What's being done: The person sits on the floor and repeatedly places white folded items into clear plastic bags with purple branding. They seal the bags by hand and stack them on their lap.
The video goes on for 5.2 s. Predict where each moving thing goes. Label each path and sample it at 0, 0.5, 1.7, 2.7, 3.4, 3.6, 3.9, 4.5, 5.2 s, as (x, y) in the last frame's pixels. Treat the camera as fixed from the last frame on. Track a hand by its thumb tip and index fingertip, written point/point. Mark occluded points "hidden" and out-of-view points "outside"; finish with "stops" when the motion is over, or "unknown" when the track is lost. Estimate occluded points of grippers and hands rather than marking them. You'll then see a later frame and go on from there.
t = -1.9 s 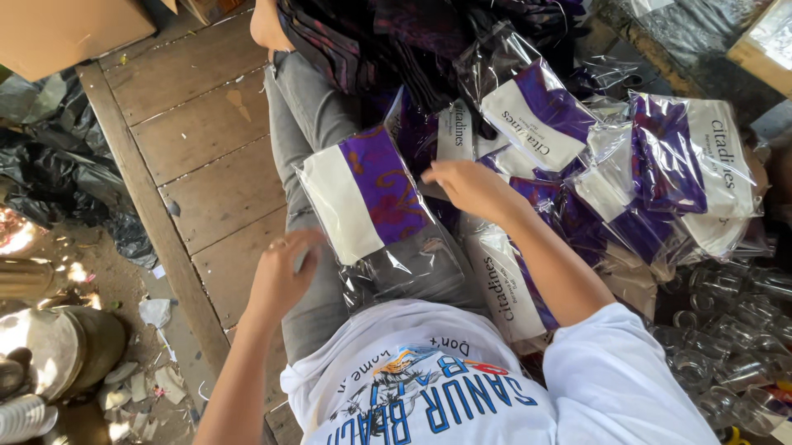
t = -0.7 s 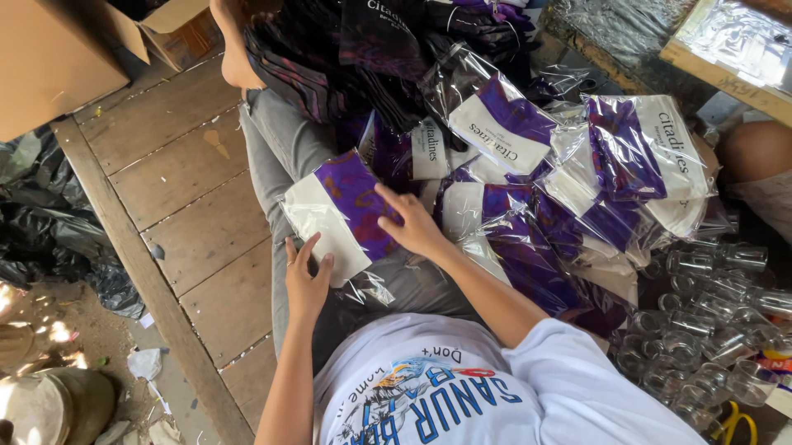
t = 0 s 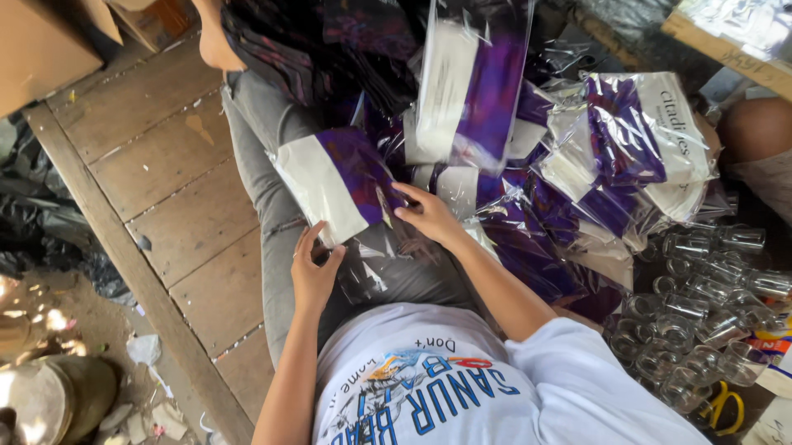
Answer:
white and purple pouch in clear plastic bag: (343, 192) (338, 193) (336, 199) (336, 196) (340, 194) (340, 194) (340, 194) (330, 200) (336, 206)
left hand: (339, 247)/(320, 223) (333, 275)/(333, 256) (337, 292)/(343, 269) (326, 291)/(329, 263) (322, 304)/(337, 290) (310, 289)/(313, 273) (319, 273)/(317, 259) (324, 273)/(322, 279) (296, 268)/(298, 273)
right hand: (396, 208)/(392, 180) (431, 245)/(421, 224) (347, 305)/(352, 301) (468, 312)/(476, 307) (507, 373)/(526, 385) (519, 366)/(535, 384) (464, 241)/(458, 234) (407, 252)/(412, 249) (411, 229)/(413, 230)

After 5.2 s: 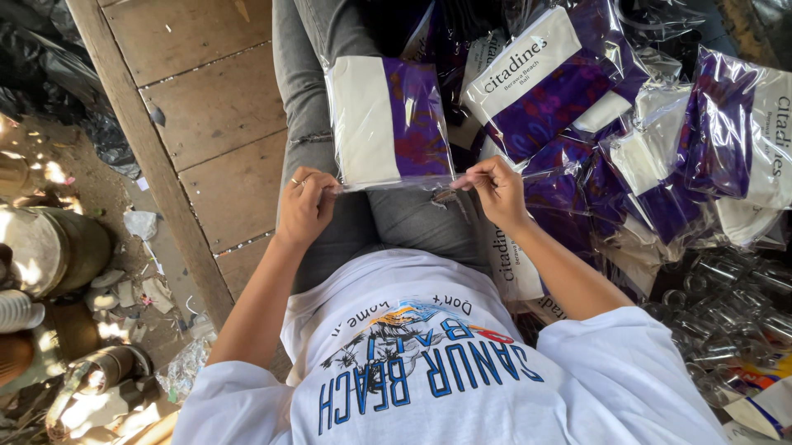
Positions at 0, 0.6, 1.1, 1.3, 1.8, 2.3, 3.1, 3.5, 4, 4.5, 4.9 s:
white and purple pouch in clear plastic bag: (390, 124) (390, 119) (394, 125) (394, 126) (398, 132) (400, 131) (400, 133) (405, 138) (388, 142) (383, 147) (391, 155)
left hand: (333, 181)/(335, 186) (321, 162)/(327, 170) (336, 161)/(333, 168) (338, 159)/(333, 167) (347, 155)/(338, 167) (359, 153)/(349, 163) (374, 141)/(366, 130) (360, 147)/(361, 131) (349, 161)/(330, 128) (344, 167)/(345, 167) (354, 168)/(367, 158)
right hand: (467, 171)/(468, 173) (474, 139)/(468, 141) (481, 144)/(471, 154) (485, 142)/(473, 152) (461, 149)/(460, 164) (459, 147)/(458, 162) (466, 146)/(459, 161) (492, 139)/(491, 131) (440, 167)/(439, 140) (427, 158)/(443, 135) (414, 220)/(411, 185)

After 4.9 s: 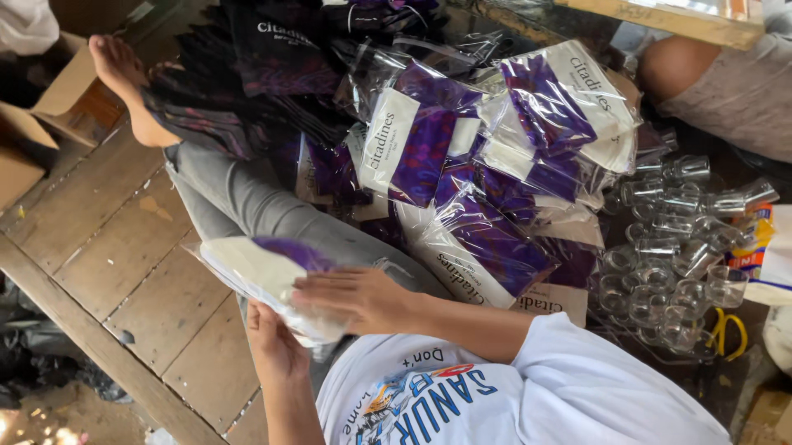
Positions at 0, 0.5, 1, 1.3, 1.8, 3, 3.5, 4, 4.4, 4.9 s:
white and purple pouch in clear plastic bag: (275, 282) (663, 85) (565, 107) stops
white and purple pouch in clear plastic bag: (408, 146) (408, 146) (408, 146) (408, 146) (399, 148) (323, 221) (305, 262) (284, 233) stops
left hand: (259, 305)/(271, 289) (284, 328)/(283, 318) (326, 329)/(315, 317) (325, 327)/(314, 315) (324, 326)/(315, 313) (235, 286)/(229, 291) (176, 256)/(164, 250) (274, 312)/(274, 311) (302, 331)/(303, 330) (300, 336)/(304, 342)
right hand: (322, 320)/(295, 298) (639, 137)/(676, 128) (499, 165)/(525, 109) (444, 102)/(455, 82) (428, 112)/(446, 114) (360, 190)/(352, 186) (294, 169)/(283, 171) (352, 247)/(336, 242) (387, 222)/(376, 239) (312, 315)/(309, 316)

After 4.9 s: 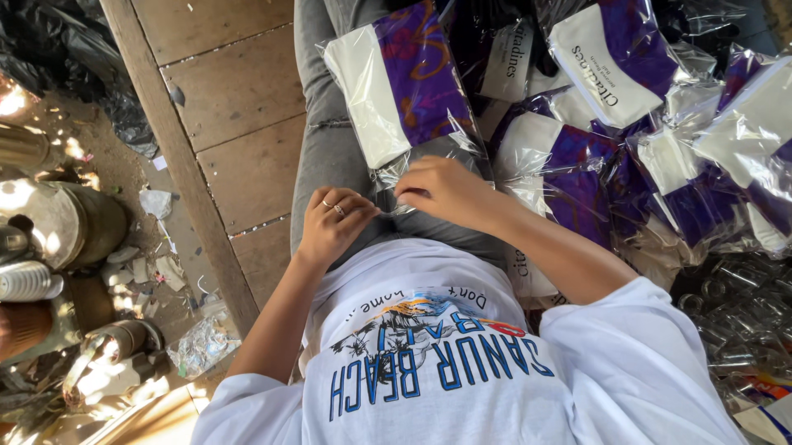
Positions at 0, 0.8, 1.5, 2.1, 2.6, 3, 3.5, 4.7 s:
white and purple pouch in clear plastic bag: (398, 93) (398, 103) (400, 107) (373, 111) (237, 88) (217, 40) (400, 215) (422, 8)
left hand: (373, 208)/(373, 215) (376, 214)/(373, 225) (364, 196)/(366, 199) (271, 139)/(261, 130) outside outside unknown
right hand: (401, 197)/(398, 195) (382, 214)/(387, 218) (456, 257)/(458, 253) (540, 292)/(573, 306) (571, 231)/(538, 181) (553, 178)/(548, 123) (648, 47)/outside outside

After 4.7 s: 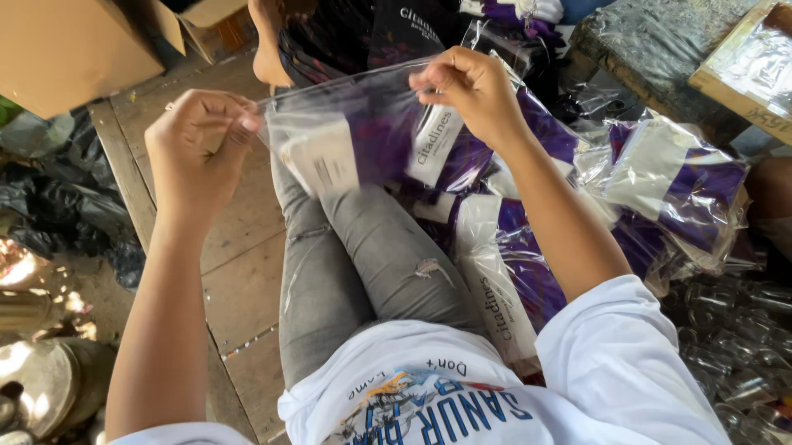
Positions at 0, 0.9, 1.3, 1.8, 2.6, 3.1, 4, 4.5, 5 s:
white and purple pouch in clear plastic bag: (346, 142) (370, 208) (370, 214) (374, 223) (375, 222) (378, 215) (375, 228) (377, 229) (373, 234)
left hand: (258, 112)/(246, 108) (331, 281)/(327, 272) (322, 249)/(316, 251) (335, 252)/(329, 254) (336, 256)/(330, 259) (348, 247)/(319, 233) (348, 254)/(327, 249) (352, 254)/(349, 250) (350, 262)/(346, 262)
right hand: (429, 72)/(422, 79) (447, 228)/(438, 234) (438, 222)/(432, 231) (440, 226)/(438, 239) (433, 233)/(434, 245) (432, 236)/(439, 229) (393, 250)/(401, 229) (410, 244)/(413, 225) (401, 253)/(398, 233)

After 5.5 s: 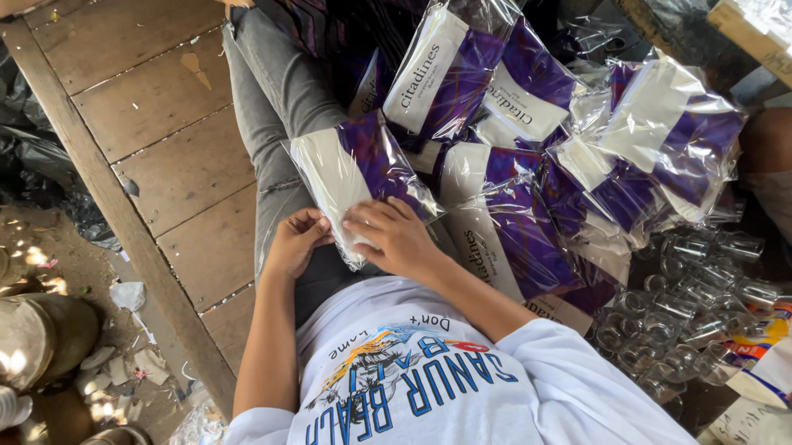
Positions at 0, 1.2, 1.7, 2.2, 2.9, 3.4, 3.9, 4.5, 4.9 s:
white and purple pouch in clear plastic bag: (359, 188) (358, 179) (360, 185) (790, 118) (726, 153) (725, 142) stops
white and purple pouch in clear plastic bag: (443, 72) (443, 72) (443, 72) (443, 72) (443, 72) (446, 76) (439, 48) (407, 187) (397, 197)
left hand: (329, 219)/(328, 218) (326, 218)/(328, 216) (310, 219)/(313, 216) (290, 203)/(299, 195) (300, 214)/(285, 180) (303, 216)/(298, 184) (353, 208)/(328, 165) (379, 206)/(355, 218) (367, 219)/(344, 235)
right hand: (351, 245)/(345, 222) (327, 255)/(326, 215) (354, 237)/(341, 214) (780, 194)/(786, 179) (609, 161)/(648, 133) (503, 51)/(530, 58) (473, 72)/(479, 61) (546, 94)/(560, 113) (537, 112)/(535, 106)

